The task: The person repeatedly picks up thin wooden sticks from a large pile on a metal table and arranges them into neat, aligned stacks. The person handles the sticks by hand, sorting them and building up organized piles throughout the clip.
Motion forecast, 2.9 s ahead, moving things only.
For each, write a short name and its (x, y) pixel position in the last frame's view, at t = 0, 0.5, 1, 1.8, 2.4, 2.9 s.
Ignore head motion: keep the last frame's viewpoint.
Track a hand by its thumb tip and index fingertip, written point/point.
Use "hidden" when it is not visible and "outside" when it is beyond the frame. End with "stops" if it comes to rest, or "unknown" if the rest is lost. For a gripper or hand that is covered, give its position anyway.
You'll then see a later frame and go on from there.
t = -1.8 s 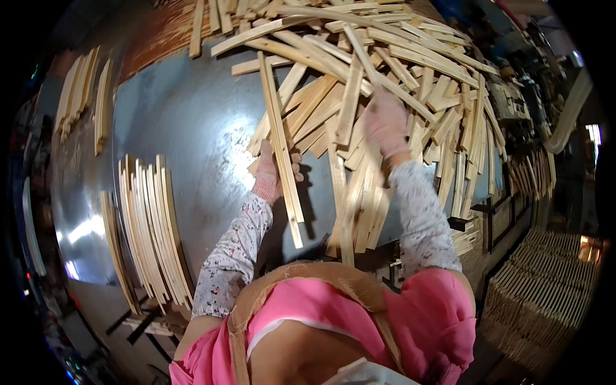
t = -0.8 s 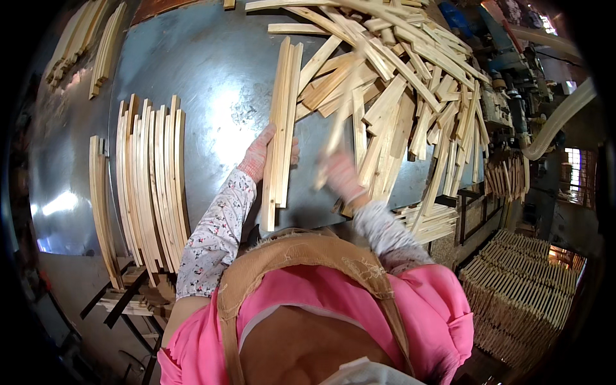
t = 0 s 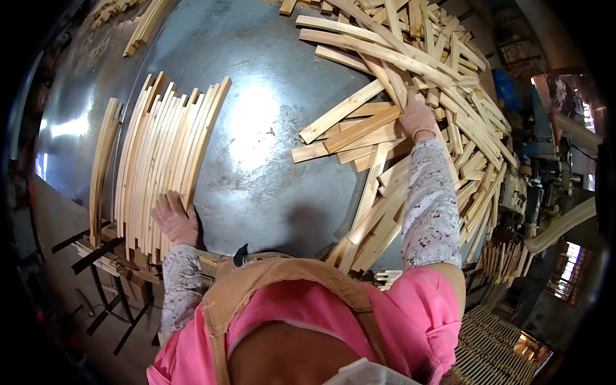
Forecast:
yellowish wooden slat: (382, 77) (290, 136) (255, 155) (199, 143) outside hidden
pale wooden slat: (397, 82) (301, 153) (265, 170) hidden hidden hidden
pinkish curved wooden slat: (375, 51) (375, 51) (317, 93) (234, 170) hidden hidden
long curved wooden slat: hidden hidden hidden hidden (295, 19) outside
left hand: (188, 206)/(169, 190) (284, 172)/(292, 171) (242, 200)/(247, 189) (198, 210)/(204, 205) (261, 163)/(255, 142) (253, 176)/(251, 166)
right hand: (408, 110)/(411, 99) (282, 192)/(286, 186) (327, 95)/(323, 74) (218, 182)/(243, 156) (299, 38)/(301, 36) (326, 14)/(336, 3)

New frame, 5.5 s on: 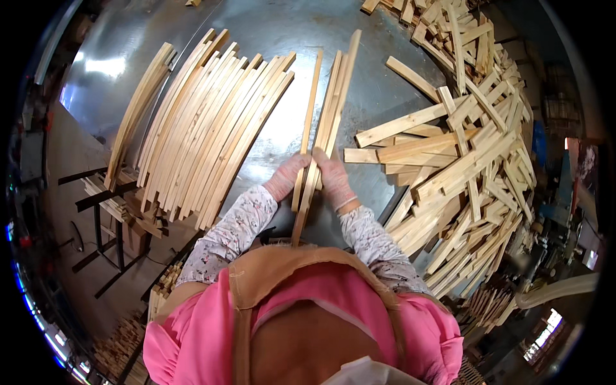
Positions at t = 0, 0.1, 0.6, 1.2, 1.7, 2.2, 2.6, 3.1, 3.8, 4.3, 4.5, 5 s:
large stack of aligned wooden slats: (207, 130) (207, 130) (207, 130) (207, 130) (214, 143) (240, 148) (256, 143) (265, 130) (231, 16) (225, 145) stops
small bundle of long curved slats: (135, 111) (135, 111) (135, 111) (135, 111) (135, 111) (135, 111) (135, 111) (135, 111) (135, 111) (135, 111) (135, 111) (152, 115)
bunch of curved wooden slats: (323, 130) (318, 136) (262, 142) (291, 157) (282, 149) hidden hidden hidden hidden hidden hidden hidden
left hand: (308, 156)/(317, 157) (301, 171)/(305, 164) (232, 172)/(255, 172) (238, 178)/(234, 149) (164, 131)/(155, 117) (178, 164)/(184, 153) (204, 126)/(194, 112) (219, 105)/(214, 93) (112, 26)/(150, 3) (176, 150)/(175, 131) (177, 151)/(177, 131) (145, 145)/(137, 134)
right hand: (316, 149)/(320, 139) (305, 167)/(313, 151) (259, 187)/(269, 162) (277, 148)/(280, 153) (270, 142)/(294, 135) (302, 133)/(327, 129) (322, 131)/(343, 126) (314, 115)/(333, 100) (380, 45)/(391, 29) (294, 193)/(292, 176) (290, 192)/(294, 184) (271, 175)/(288, 170)

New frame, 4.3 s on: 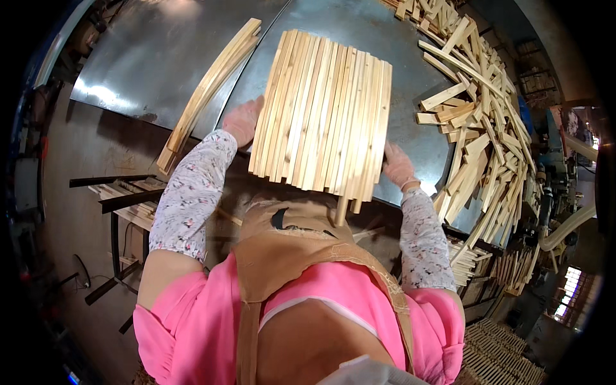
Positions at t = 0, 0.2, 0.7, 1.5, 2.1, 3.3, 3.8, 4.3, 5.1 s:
large stack of aligned wooden slats: (325, 114) (328, 111) (325, 114) (215, 67) (208, 53) stops
small bundle of long curved slats: (207, 89) (207, 89) (225, 86) (212, 50) (214, 64) hidden hidden hidden hidden
pair of curved wooden slats: hidden hidden hidden hidden (438, 45) (397, 52) (283, 57) (242, 69) hidden
short pale wooden slat: hidden hidden hidden hidden (465, 32) (467, 42) (435, 70) (400, 106) (489, 267)
left hand: (268, 118)/(265, 99) (267, 119)/(266, 101) (219, 117)/(203, 108) (191, 99)/(170, 87) (203, 108)/(185, 90) (388, 87)/(382, 83) (263, 113)/(248, 98) (318, 111)/(317, 80) (454, 264)/(466, 256)
right hand: (385, 157)/(382, 142) (383, 155)/(381, 151) (373, 137)/(378, 138) (240, 94)/(257, 87) (397, 61)/(399, 56) (443, 55)/(451, 60) (428, 112)/(428, 107) (428, 125)/(420, 120) (458, 245)/(457, 244)

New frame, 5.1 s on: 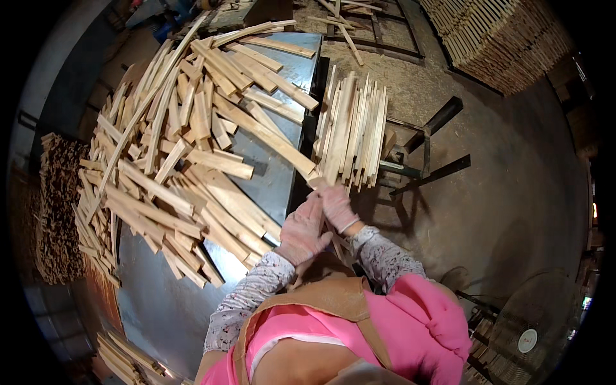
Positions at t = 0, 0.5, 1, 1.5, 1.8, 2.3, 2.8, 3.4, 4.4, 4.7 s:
handful of tan curved slats: hidden hidden hidden hidden hidden (197, 256) (200, 343) (182, 318) (153, 302) (151, 301)
tan curved wooden slat: (265, 135) (265, 135) (265, 135) (265, 135) (276, 139) (165, 208) (188, 320) hidden hidden hidden
left hand: (330, 232)/(319, 201) (307, 263)/(298, 248) (295, 258)/(287, 245) (275, 243)/(270, 237) (283, 240)/(278, 228) (237, 276)/(229, 261) (217, 347)/(216, 340) (185, 319)/(191, 315) (158, 310)/(160, 296) (157, 310)/(160, 295)
right hand: (311, 191)/(312, 186) (327, 127)/(340, 131) (324, 131)/(339, 129) (322, 154)/(331, 143) (317, 180)/(319, 162) (223, 247)/(226, 244) (225, 326)/(225, 319) (201, 320)/(201, 314) (144, 275)/(148, 276) (119, 222)/(122, 225)

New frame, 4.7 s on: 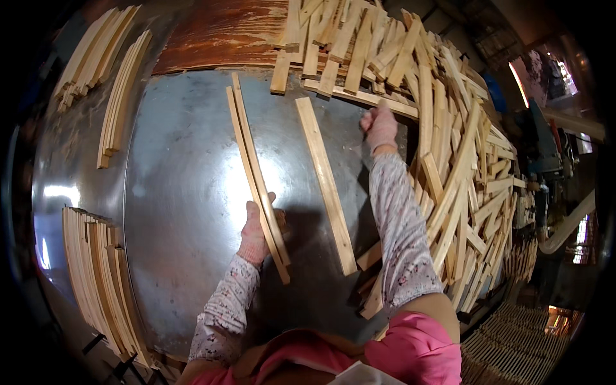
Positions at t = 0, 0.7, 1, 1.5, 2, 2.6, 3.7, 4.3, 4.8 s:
handful of tan curved slats: (256, 178) (210, 218) (191, 227) (194, 226) (192, 227) (191, 221) (192, 221) (225, 246) (220, 254)
pale curved wooden slat: (326, 185) (326, 185) (326, 185) (326, 185) (277, 181) hidden hidden hidden hidden
short knotty wooden slat: (361, 97) (339, 124) (338, 119) (303, 55) (306, 9) stops
tan wooden slat: hidden hidden hidden hidden hidden hidden (294, 31) (239, 238) (237, 252)
left hand: (246, 198)/(274, 197) (201, 248)/(228, 243) (194, 255)/(216, 243) (194, 255)/(216, 241) (193, 254)/(215, 243) (192, 262)/(214, 251) (199, 268)/(224, 251) (211, 256)/(232, 246) (216, 279)/(232, 270)
right hand: (374, 105)/(372, 112) (351, 142)/(351, 117) (327, 123)/(320, 107) (291, 77)/(274, 67) (292, 199)/(285, 179) (299, 70)/(291, 61) (295, 47)/(302, 44) (252, 229)/(251, 222) (459, 159)/(463, 148)

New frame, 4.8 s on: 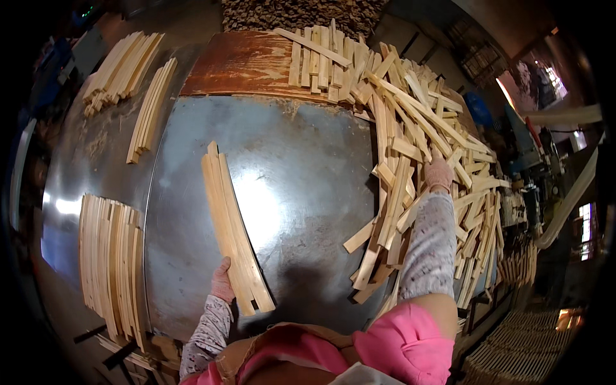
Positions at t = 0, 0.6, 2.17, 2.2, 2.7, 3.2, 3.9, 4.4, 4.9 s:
handful of tan curved slats: (233, 231) (197, 231) (153, 270) (151, 272) (140, 269) (143, 276) stops
broad knotty wooden slat: hidden hidden hidden hidden hidden (402, 205) (262, 249) (254, 259) (244, 256)
loose bunch of crisscrossed slats: hidden hidden hidden hidden (379, 240) (381, 220) (291, 234) (284, 244) (294, 260)
pale wooden slat: hidden hidden hidden hidden hidden hidden (339, 201) (339, 201) (302, 214)
left hand: (226, 257)/(240, 253) (205, 285)/(188, 262) (170, 307)/(158, 297) (168, 308)/(156, 299) (152, 318)/(132, 301) (286, 248)/(281, 232) (259, 294)/(258, 286) (230, 297)/(229, 284) (250, 290)/(247, 278)
right hand: (430, 160)/(434, 151) (338, 238)/(331, 233) (351, 151)/(364, 140) (345, 160)/(358, 147) (401, 215)/(421, 201) (413, 181)/(428, 170) (274, 275)/(296, 247) (278, 256)/(287, 235) (340, 207)/(331, 182)

